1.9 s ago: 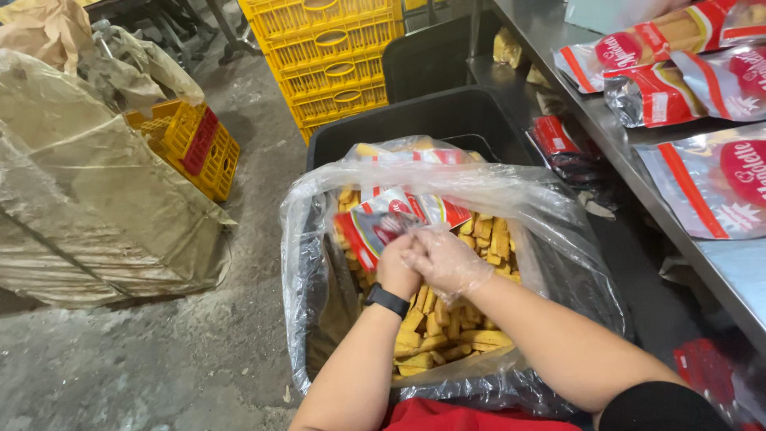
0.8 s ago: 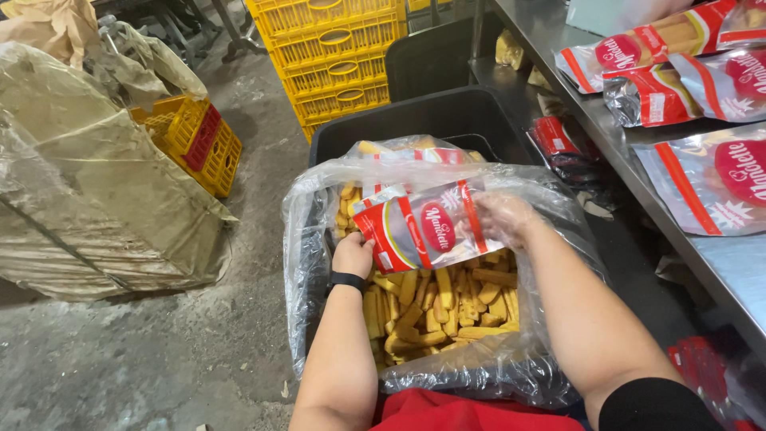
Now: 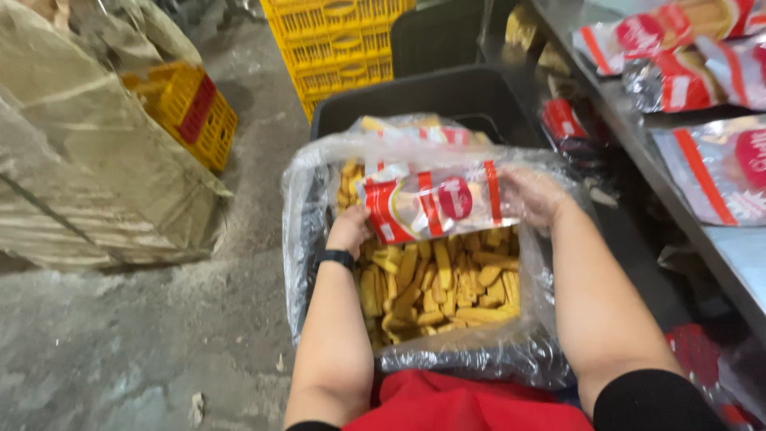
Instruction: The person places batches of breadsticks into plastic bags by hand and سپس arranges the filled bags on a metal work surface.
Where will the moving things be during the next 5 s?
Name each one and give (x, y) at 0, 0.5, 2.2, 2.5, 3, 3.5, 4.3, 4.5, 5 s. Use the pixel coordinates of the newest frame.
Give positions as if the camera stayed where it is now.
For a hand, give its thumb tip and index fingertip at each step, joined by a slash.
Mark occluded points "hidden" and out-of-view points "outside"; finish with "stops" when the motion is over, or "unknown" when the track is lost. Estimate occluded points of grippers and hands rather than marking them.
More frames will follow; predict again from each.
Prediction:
red and clear plastic pouch: (440, 201) (434, 203) hidden hidden hidden (371, 211) (297, 171) (296, 168) (314, 167)
single breadstick: hidden hidden hidden hidden hidden (427, 226) (446, 256) (454, 269) (493, 330)
right hand: (504, 169)/(488, 177) (498, 172)/(478, 180) (411, 317)/(404, 308) (400, 315)/(390, 300) (441, 292)/(455, 282) (430, 237)/(430, 222) (478, 393)/(470, 370) (485, 387)/(476, 365) (479, 305)/(481, 282)

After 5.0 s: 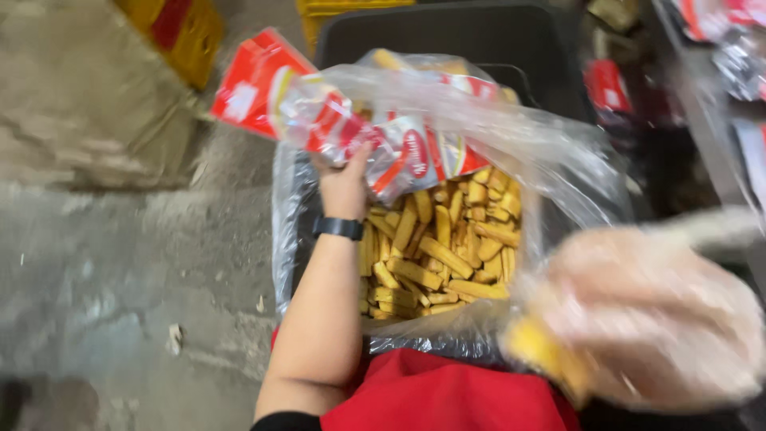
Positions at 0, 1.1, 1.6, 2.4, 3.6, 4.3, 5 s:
red and clear plastic pouch: (314, 114) (325, 137) (367, 179) (380, 180) (340, 140) (369, 162) (342, 136)
left hand: (369, 147)/(323, 124) (353, 139)/(322, 128) (350, 149)/(345, 155) (363, 155)/(372, 169) (354, 127)/(338, 127) (355, 128)/(339, 135) (347, 128)/(337, 135)
right hand: (522, 316)/(540, 296) (531, 205)/(543, 183) (431, 263)/(410, 248) (414, 278)/(415, 263) (366, 203)/(366, 163) (476, 245)/(487, 220) (469, 252)/(471, 216)

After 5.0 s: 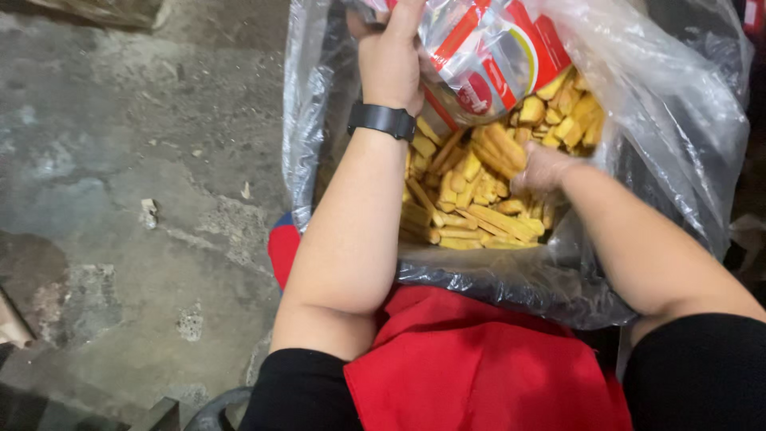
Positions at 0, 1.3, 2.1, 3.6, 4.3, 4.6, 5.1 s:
red and clear plastic pouch: (401, 10) outside (446, 32) (460, 35) (429, 35) (424, 30) (433, 16)
bunch of breadsticks: (500, 150) (460, 8) (404, 7) outside (374, 7) (374, 13) outside
left hand: outside/(392, 7) (518, 124)/(521, 89) (432, 34)/(441, 14) (420, 15)/outside outside outside (382, 1)/outside
right hand: (508, 187)/(517, 146) (530, 83)/(526, 32) (510, 107)/(523, 50) (679, 77)/(598, 40) (501, 176)/(510, 162) (492, 173)/(469, 149) (467, 177)/(468, 166)

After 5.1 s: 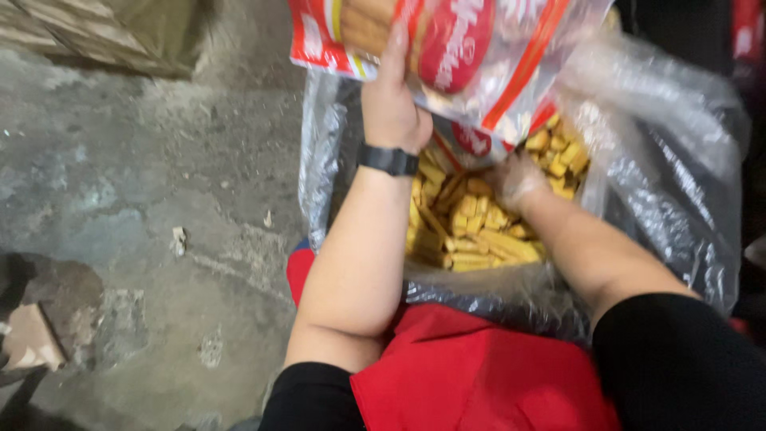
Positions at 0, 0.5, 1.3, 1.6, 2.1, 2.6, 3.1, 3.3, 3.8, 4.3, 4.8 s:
red and clear plastic pouch: (443, 42) (439, 31) (411, 17) (399, 1) (427, 14) (485, 39) (491, 37) (503, 48) (529, 106) (497, 135) (474, 132)
bunch of breadsticks: (377, 26) (374, 16) (355, 14) (361, 2) (385, 7) (430, 42) (442, 38) (449, 42) (462, 113) (473, 172) hidden
bunch of breadsticks: hidden hidden (524, 143) (587, 58) (577, 64) (555, 61) (477, 4) (480, 8) hidden hidden hidden
left hand: (396, 33)/(410, 11) (390, 11)/outside (372, 22)/(385, 0) (371, 17)/outside (398, 36)/(409, 8) (454, 76)/(437, 24) (464, 80)/(454, 35) (467, 83)/(457, 37) (474, 137)/(443, 114) (478, 97)/(481, 100) (469, 83)/(464, 88)
right hand: (483, 186)/(484, 176) (497, 185)/(505, 166) (528, 177)/(532, 120) (573, 123)/(615, 52) (619, 108)/(630, 50) (617, 99)/(603, 46) (610, 76)/(597, 63) (670, 92)/(613, 74) (591, 98)/(569, 93) (576, 108)/(611, 54) (534, 127)/(534, 122)

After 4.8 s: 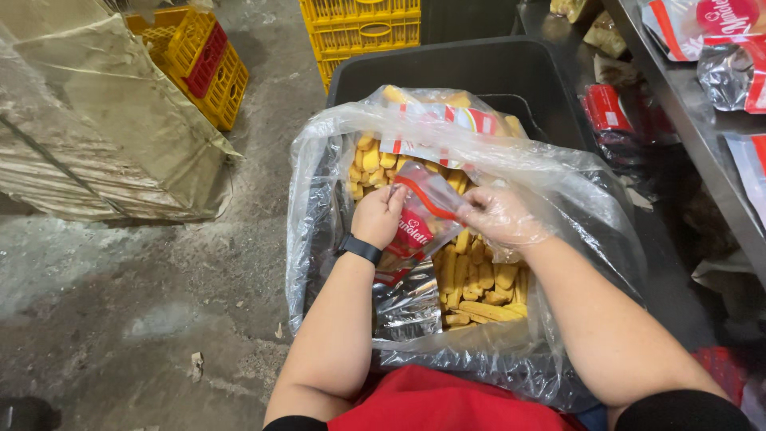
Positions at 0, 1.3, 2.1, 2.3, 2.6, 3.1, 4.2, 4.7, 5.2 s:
red and clear plastic pouch: (416, 221) (412, 231) (423, 235) (425, 234) (425, 239) (433, 241) (413, 216) (514, 221) hidden
left hand: (404, 188)/(405, 192) (408, 197)/(403, 206) (421, 205)/(420, 208) (421, 207)/(421, 207) (422, 212)/(422, 212) (429, 220)/(427, 217) (396, 179)/(395, 179) (392, 187)/(382, 169) (403, 188)/(392, 169)
right hand: (459, 213)/(462, 210) (450, 231)/(457, 224) (451, 230)/(450, 223) (450, 230)/(450, 225) (451, 230)/(453, 224) (448, 227)/(449, 216) (441, 228)/(446, 231) (563, 152)/(550, 153) unknown

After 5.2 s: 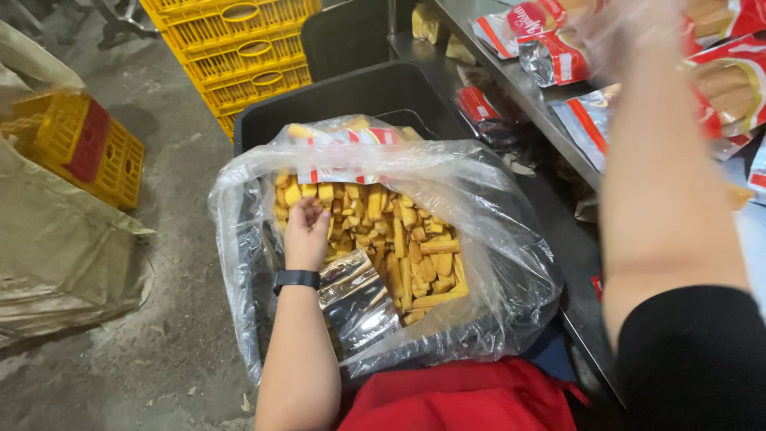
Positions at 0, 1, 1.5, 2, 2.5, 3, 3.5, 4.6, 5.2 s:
red pouch with silver back: (357, 302) (352, 309) (356, 319) (379, 230) (379, 201) (327, 199) (339, 233) (341, 218) (346, 233)
left hand: (326, 214)/(311, 200) (333, 308)/(314, 278) (327, 295)/(324, 290) (361, 234)/(347, 220) (337, 228)/(343, 225) (310, 212)/(313, 212) (380, 239)/(381, 238) (365, 237)/(360, 236) (375, 243)/(376, 235)

